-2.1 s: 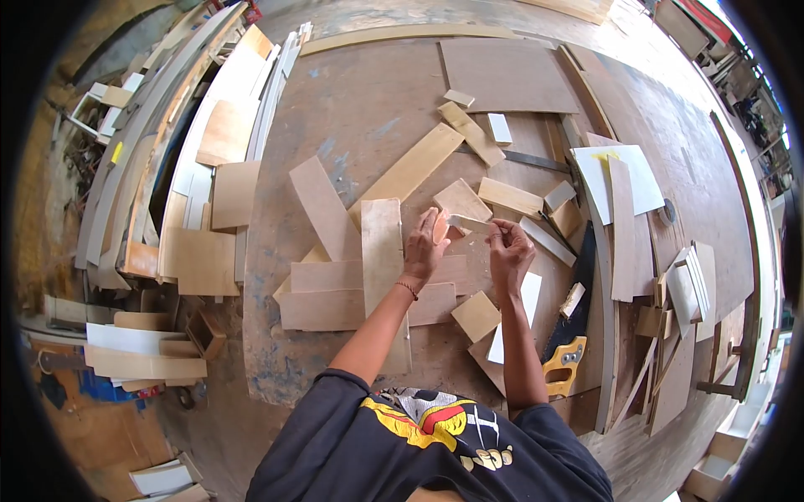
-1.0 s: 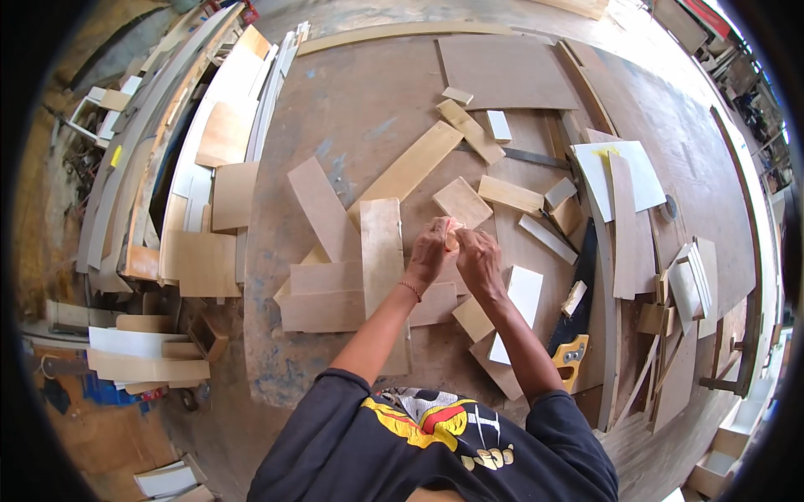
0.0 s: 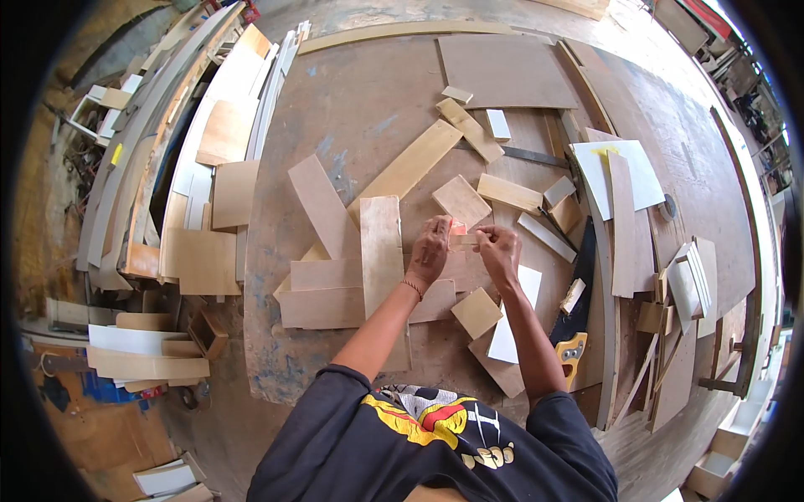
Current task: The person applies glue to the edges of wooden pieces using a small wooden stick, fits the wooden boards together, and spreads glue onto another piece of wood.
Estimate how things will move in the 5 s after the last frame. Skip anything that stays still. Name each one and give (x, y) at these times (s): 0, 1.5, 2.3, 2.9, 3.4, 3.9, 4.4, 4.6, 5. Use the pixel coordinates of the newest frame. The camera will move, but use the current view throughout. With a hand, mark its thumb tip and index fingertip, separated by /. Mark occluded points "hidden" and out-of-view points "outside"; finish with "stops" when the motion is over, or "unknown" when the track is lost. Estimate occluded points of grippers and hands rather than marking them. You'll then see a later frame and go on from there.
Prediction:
small wooden glue stick: (465, 238) (466, 239) (438, 243) (429, 251) (416, 221) (360, 253) (351, 310) (328, 368) (278, 374)
thick pale wooden board: (382, 275) (382, 275) (382, 275) (384, 282) (371, 290) (342, 328) (317, 361) (314, 358) (268, 373)
orange glue pouch: (456, 230) (450, 230) (440, 228) stops
left hand: (445, 238)/(449, 220) (449, 243)/(430, 205) (417, 283)/(366, 256) (395, 281)/(354, 264) (354, 262)/(365, 270) (319, 300)/(327, 312) (301, 345)/(321, 341) (291, 328)/(316, 332) (243, 338)/(278, 353)
right hand: (478, 233)/(477, 232) (483, 236)/(481, 234) (447, 262)/(446, 256) (439, 271)/(440, 265) (443, 242)/(439, 232) (394, 252)/(388, 250) (365, 333)/(370, 326) (348, 385)/(349, 380) (314, 392)/(296, 387)

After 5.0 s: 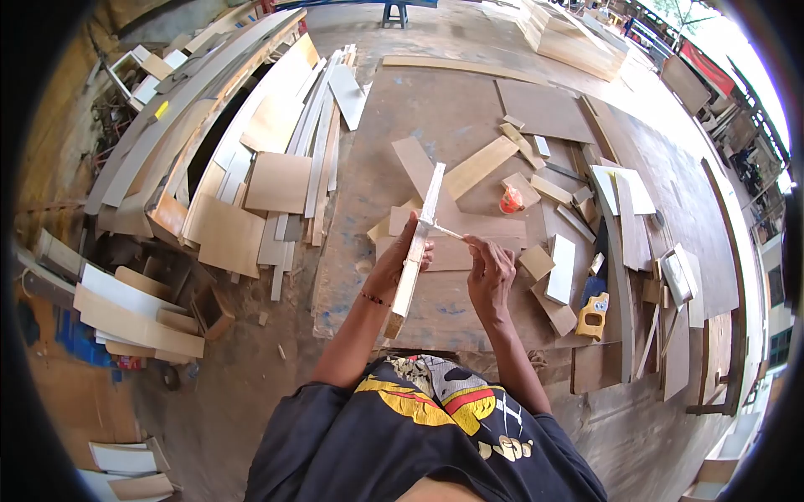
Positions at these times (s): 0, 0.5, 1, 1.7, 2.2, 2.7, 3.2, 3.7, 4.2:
small wooden glue stick: (448, 233) (437, 246) (438, 233) (444, 216) (417, 258) (428, 238) (453, 227) (436, 263) (461, 222)
thick pale wooden board: (416, 251) (406, 247) (424, 239) (433, 229) (433, 229) (431, 231) (429, 233) (425, 229) (433, 229)
left hand: (408, 211)/(426, 236) (402, 208)/(418, 232) (418, 208)/(438, 233) (437, 196)/(444, 219) (435, 196)/(442, 217) (432, 198)/(447, 220) (435, 207)/(454, 222) (429, 193)/(439, 215) (442, 195)/(440, 198)
right hand: (476, 251)/(469, 239) (458, 260)/(453, 254) (452, 253)/(453, 249) (468, 232)/(465, 224) (454, 270)/(447, 261) (461, 256)/(453, 243) (479, 245)/(475, 237) (467, 265)/(459, 260) (482, 234)/(481, 228)

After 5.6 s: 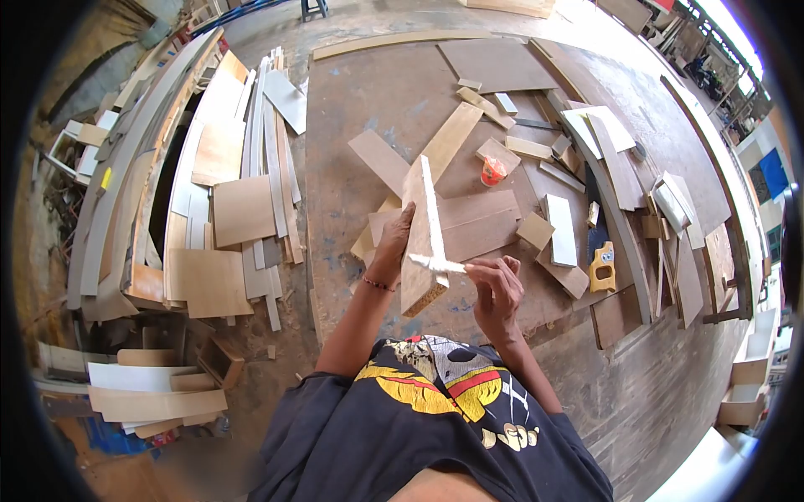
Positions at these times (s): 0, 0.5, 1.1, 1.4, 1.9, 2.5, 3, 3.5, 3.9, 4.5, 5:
small wooden glue stick: (441, 265) (439, 242) (444, 252) (440, 273) (439, 235) (463, 258) (462, 274) (453, 221) (449, 249) (439, 272) (438, 267)
thick pale wooden board: (423, 235) (423, 234) (419, 229) (417, 227) (424, 230) (414, 222) (408, 217) (414, 231) stops
left hand: (412, 202)/(427, 215) (422, 201)/(433, 217) (426, 202)/(419, 198) (423, 202)/(417, 199) (421, 198)/(431, 212) (414, 193)/(407, 196) (416, 189)/(407, 188) (414, 201)/(427, 215) (401, 198)/(426, 208) (402, 201)/(427, 213) (400, 199)/(419, 215)
right hand: (475, 270)/(471, 269) (473, 249)/(469, 245) (478, 248)/(473, 243) (469, 267)/(468, 261) (469, 246)/(466, 241) (501, 252)/(500, 250) (497, 257)/(493, 256) (479, 230)/(477, 224) (477, 256)/(475, 252) (475, 277)/(470, 272) (476, 273)/(467, 267)

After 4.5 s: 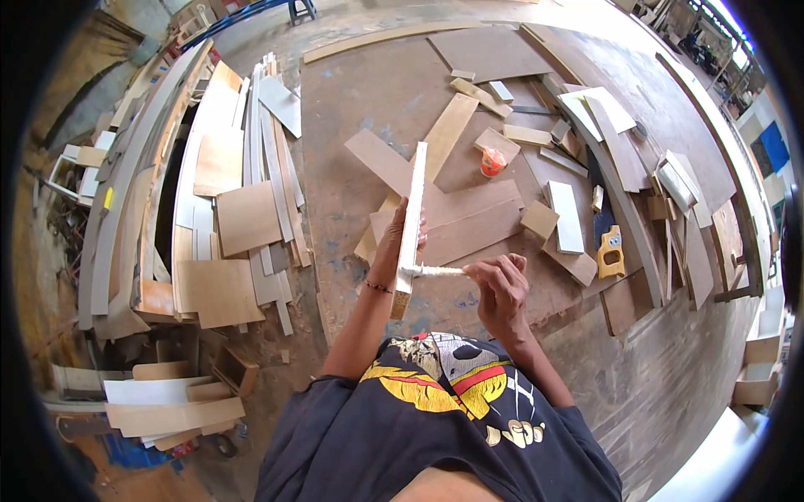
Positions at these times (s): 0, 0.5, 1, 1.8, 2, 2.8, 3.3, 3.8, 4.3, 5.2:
small wooden glue stick: (438, 271) (437, 265) (431, 249) (463, 183) (482, 157) (481, 156) (438, 203) (473, 171) (458, 176) (493, 150)
thick pale wooden board: (410, 231) (409, 231) (413, 231) (414, 235) (416, 239) (416, 238) (413, 233) (418, 238) (418, 241) (430, 227)
left hand: (399, 199)/(426, 209) (397, 198)/(418, 213) (400, 202)/(425, 211) (395, 220)/(428, 230) (399, 226)/(436, 220) (398, 220)/(435, 243) (401, 209)/(434, 229) (409, 215)/(426, 237) (412, 217)/(433, 227) (418, 205)/(414, 211)
right hand: (476, 273)/(470, 269) (477, 270)/(467, 264) (475, 257)/(464, 253) (499, 208)/(486, 185) (510, 185)/(500, 161) (505, 170)/(501, 166) (459, 215)/(459, 213) (499, 192)/(499, 191) (487, 189)/(484, 187) (503, 152)/(509, 136)

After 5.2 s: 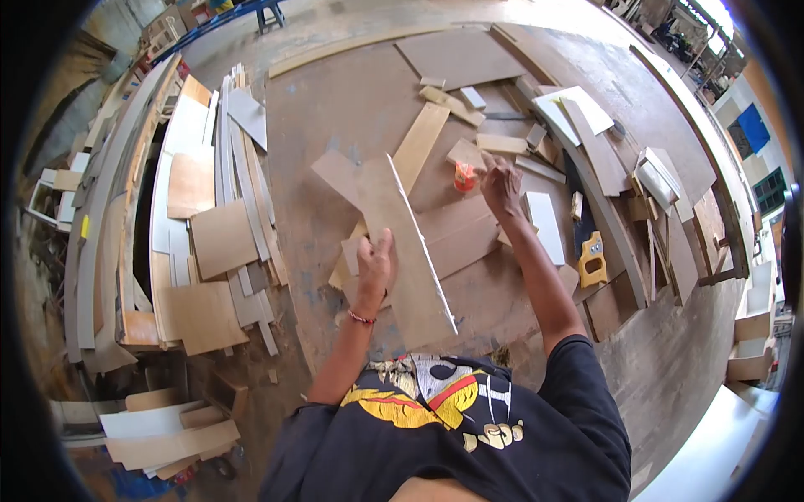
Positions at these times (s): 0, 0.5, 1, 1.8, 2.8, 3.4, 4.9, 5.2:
thick pale wooden board: (404, 252) (376, 279) (424, 336) (435, 333) (437, 322) stops
thin brown plywood strip: (438, 254) (438, 254) (438, 254) (438, 254) (438, 254) (426, 274) (429, 248) (375, 219)
left hand: (390, 234)/(386, 239) (357, 285)/(351, 280) (419, 352)/(412, 344) (436, 345)/(432, 340) (446, 342)/(452, 352) (347, 310)/(333, 303) (366, 327)/(360, 320) (360, 304)/(344, 295)
right hand: (477, 170)/(483, 152) (471, 260)/(477, 240) (466, 372)/(469, 365) (516, 311)/(508, 315) (514, 302)/(511, 315) (483, 238)/(489, 212) (411, 279)/(411, 274) (432, 243)/(429, 232)

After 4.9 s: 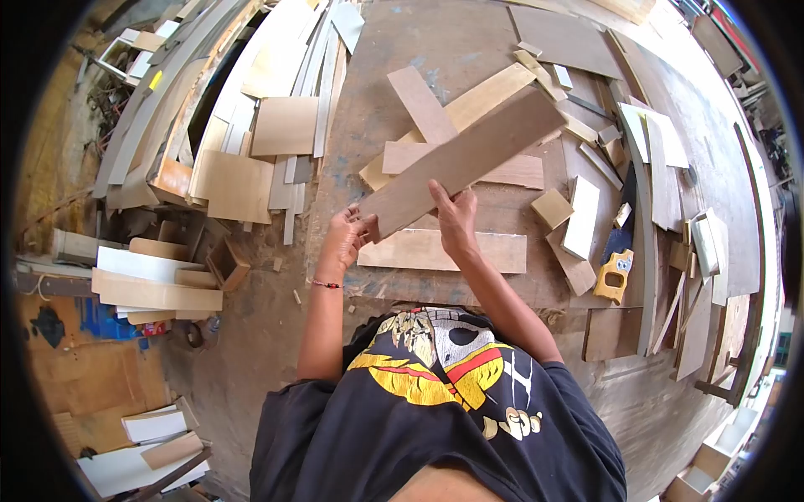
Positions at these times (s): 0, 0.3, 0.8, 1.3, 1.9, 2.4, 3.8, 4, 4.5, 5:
thin brown plywood strip: (460, 161) (414, 100) (444, 212) (442, 221) stops
left hand: (372, 214)/(371, 209) (375, 185)/(365, 174) (356, 218)/(341, 192) (361, 224)/(358, 219) (359, 222)/(359, 217) (359, 223)/(360, 216) (364, 236)/(362, 207) (370, 269)/(355, 203) (369, 270)/(349, 202) (370, 270)/(353, 221)
right hand: (431, 181)/(434, 181) (463, 154)/(464, 143) (475, 208)/(470, 205) (469, 221)/(464, 218) (535, 217)/(535, 214) (530, 226)/(535, 222) (511, 274)/(556, 214) (513, 272)/(556, 214) (513, 276)/(557, 218) (510, 275)/(541, 229)

